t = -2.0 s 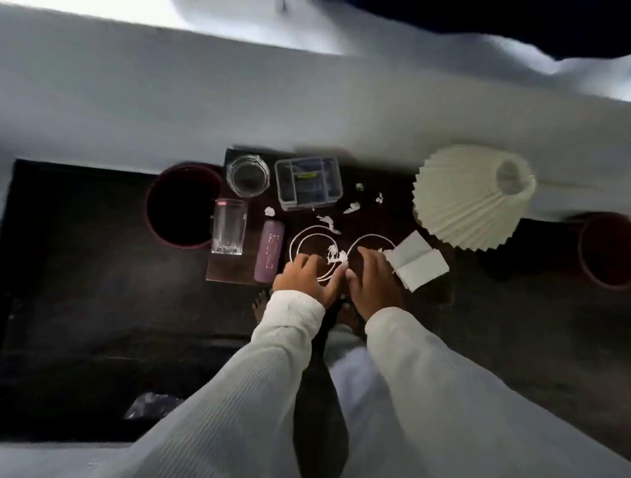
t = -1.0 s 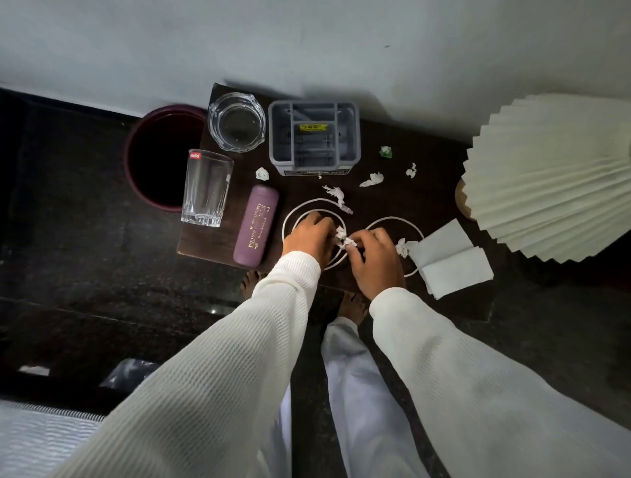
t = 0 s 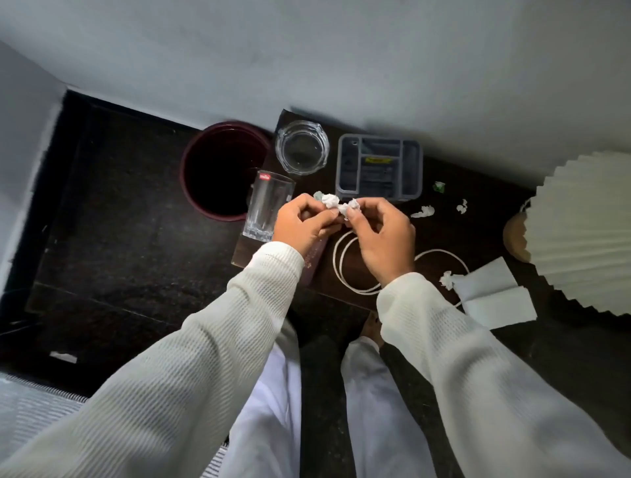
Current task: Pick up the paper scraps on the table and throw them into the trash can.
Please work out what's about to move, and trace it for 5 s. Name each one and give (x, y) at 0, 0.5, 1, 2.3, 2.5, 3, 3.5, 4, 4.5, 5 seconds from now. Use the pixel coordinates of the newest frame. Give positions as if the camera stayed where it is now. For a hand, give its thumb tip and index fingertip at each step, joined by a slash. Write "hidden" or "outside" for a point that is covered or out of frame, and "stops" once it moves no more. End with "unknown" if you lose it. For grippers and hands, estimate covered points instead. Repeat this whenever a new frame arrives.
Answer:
crumpled white paper scrap: (339, 204) (288, 175) (261, 158) (245, 181) (245, 181) hidden hidden hidden hidden hidden
long twisted white paper scrap: (390, 226) (390, 226) (390, 226) (390, 226) (390, 226) (387, 222) (377, 227) (276, 171) (223, 160) hidden
left hand: (334, 215)/(326, 217) (281, 182)/(271, 184) (250, 163)/(243, 164) (304, 220)/(307, 214) (353, 242)/(358, 239) (376, 234)/(379, 229) (379, 225)/(382, 217) (275, 175)/(272, 166) (224, 157)/(221, 156) (255, 153)/(259, 145)
right hand: (351, 208)/(352, 203) (287, 176)/(289, 175) (259, 155)/(259, 155) (341, 241)/(341, 233) (388, 254)/(389, 248) (390, 226)/(396, 218) (384, 231)/(383, 221) (343, 214)/(342, 205) (319, 208)/(319, 202) (331, 213)/(334, 203)

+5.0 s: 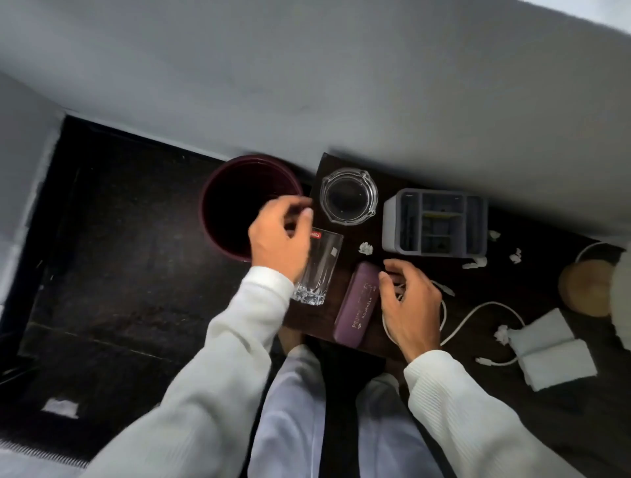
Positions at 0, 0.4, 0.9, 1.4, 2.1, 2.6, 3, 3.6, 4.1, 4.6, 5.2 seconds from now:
small white paper ball: (366, 248) hidden hidden hidden (390, 271) (332, 244) (265, 209) hidden hidden hidden hidden
oblong white paper scrap: (475, 263) (475, 263) (475, 263) (475, 263) (475, 263) (475, 263) (475, 263) (475, 263) (475, 263) (474, 265) (470, 284)
left hand: (306, 213)/(310, 203) (390, 263)/(386, 256) (376, 253)/(374, 239) (366, 251)/(367, 234) (392, 273)/(390, 264) (287, 227)/(289, 221) (217, 221)/(220, 214) (289, 239)/(295, 232) (458, 291)/(468, 288) (466, 287)/(474, 285) (464, 289)/(469, 277)
right hand: (385, 272)/(386, 260) (435, 305)/(433, 287) (460, 326)/(456, 310) (458, 320)/(456, 306) (406, 283)/(409, 261) (332, 244)/(329, 239) (266, 211)/(264, 200) (342, 252)/(341, 241) (495, 285)/(500, 277) (468, 269)/(472, 256) (470, 290)/(477, 277)

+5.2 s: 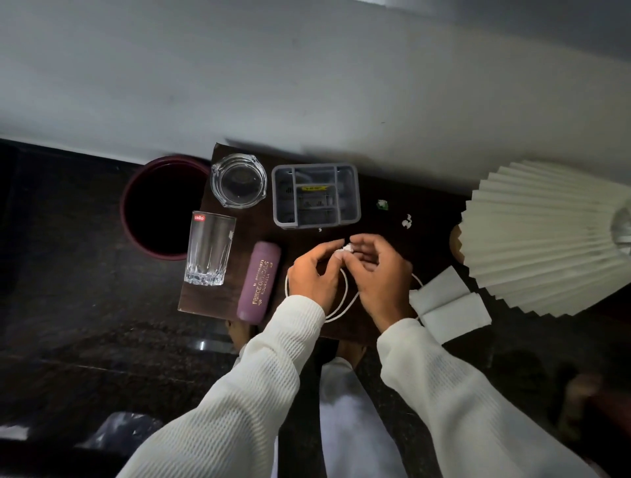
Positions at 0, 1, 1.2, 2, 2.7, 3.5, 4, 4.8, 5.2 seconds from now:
oblong white paper scrap: (347, 247) (141, 212) (142, 213) hidden hidden hidden hidden hidden hidden
small white paper scrap: (406, 222) (406, 222) (406, 222) (406, 222) (394, 235) (261, 217) (163, 204) hidden hidden
left hand: (340, 252)/(346, 241) (149, 215)/(145, 207) (145, 216)/(142, 208) (291, 228)/(297, 222) (348, 250)/(355, 246) (309, 248)/(310, 244) (170, 208)/(165, 199) (193, 190)/(196, 185) (304, 236)/(311, 232)
right hand: (345, 252)/(352, 239) (299, 260)/(301, 247) (304, 256)/(308, 243) (401, 232)/(414, 219) (395, 237)/(393, 233) (339, 254)/(342, 245) (334, 254)/(336, 247) (374, 224)/(383, 213) (383, 214)/(382, 200)

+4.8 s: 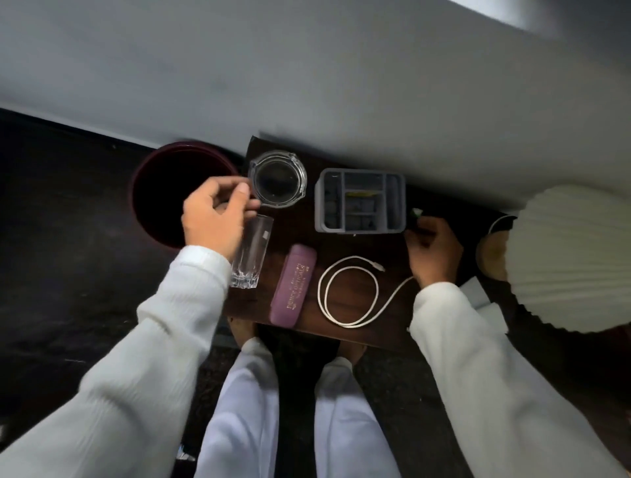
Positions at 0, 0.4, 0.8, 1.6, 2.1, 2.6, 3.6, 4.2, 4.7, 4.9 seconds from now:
green and white paper scrap: (417, 212) (416, 214) (432, 238) (385, 271) (299, 224) hidden hidden hidden hidden hidden
left hand: (241, 188)/(247, 184) (353, 243)/(362, 241) (365, 254)/(376, 251) (390, 273)/(389, 264) (304, 230)/(302, 220) (179, 191)/(177, 183) (313, 255)/(317, 248) (396, 309)/(408, 308) stops
right hand: (411, 233)/(419, 222) (416, 222)/(414, 208) (425, 241)/(423, 236) (388, 284)/(406, 250) (363, 272)/(379, 250) (363, 258)/(371, 247) (468, 305)/(457, 298) (430, 312)/(428, 291) (427, 305)/(422, 296) (422, 302)/(421, 295)

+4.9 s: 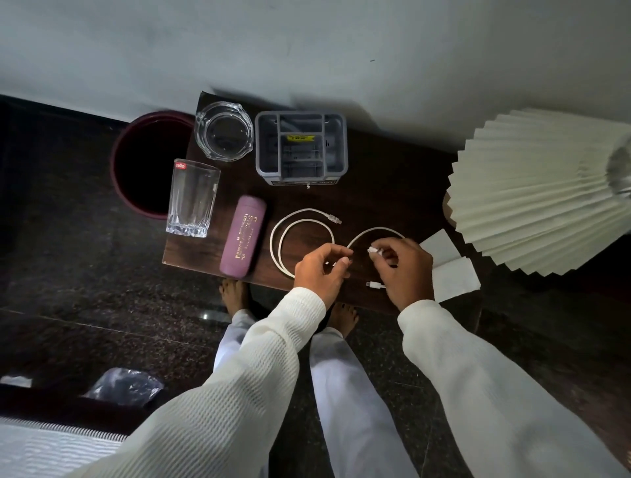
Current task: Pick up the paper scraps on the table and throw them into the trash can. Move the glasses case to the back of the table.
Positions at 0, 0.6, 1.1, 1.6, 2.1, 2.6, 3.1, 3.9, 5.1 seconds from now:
ruffled white paper wad: (374, 250) (312, 227) (269, 202) (143, 143) (109, 146) hidden hidden hidden hidden
purple glasses case: (243, 237) (243, 237) (243, 237) (243, 237) (243, 237) (243, 237) (243, 237) (278, 234) (405, 172)
left hand: (346, 258)/(353, 254) (310, 231)/(310, 221) (273, 210)/(268, 199) (147, 144)/(144, 142) (111, 149)/(107, 144) (115, 187)/(118, 186) (215, 260)/(215, 255) (248, 248)/(238, 236) (388, 190)/(363, 157)
right hand: (375, 251)/(375, 245) (312, 232)/(318, 218) (273, 222)/(279, 196) (251, 212)/(250, 199) (252, 225)/(244, 214) (253, 216)/(261, 197) (251, 224)/(260, 192) (311, 222)/(323, 212) (431, 192)/(421, 198)

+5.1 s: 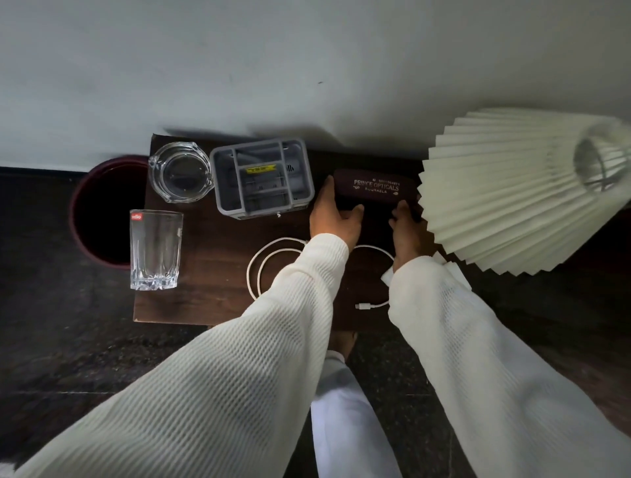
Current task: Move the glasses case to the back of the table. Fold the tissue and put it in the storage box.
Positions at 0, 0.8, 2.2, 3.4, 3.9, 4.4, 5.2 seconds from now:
white tissue: (439, 266) (439, 266) (439, 266) (428, 275) (426, 281) (402, 295) (322, 186)
left hand: (360, 207)/(329, 177) (356, 214)/(327, 175) (370, 302)/(377, 288) (402, 281)/(395, 262) (409, 290)/(401, 289) (396, 286)/(391, 294) (209, 189)/(203, 178)
right hand: (405, 202)/(396, 208) (392, 208)/(392, 211) (439, 308)/(454, 294) (429, 295)/(452, 280) (419, 293)/(444, 281) (402, 306)/(410, 288) (311, 171)/(315, 170)

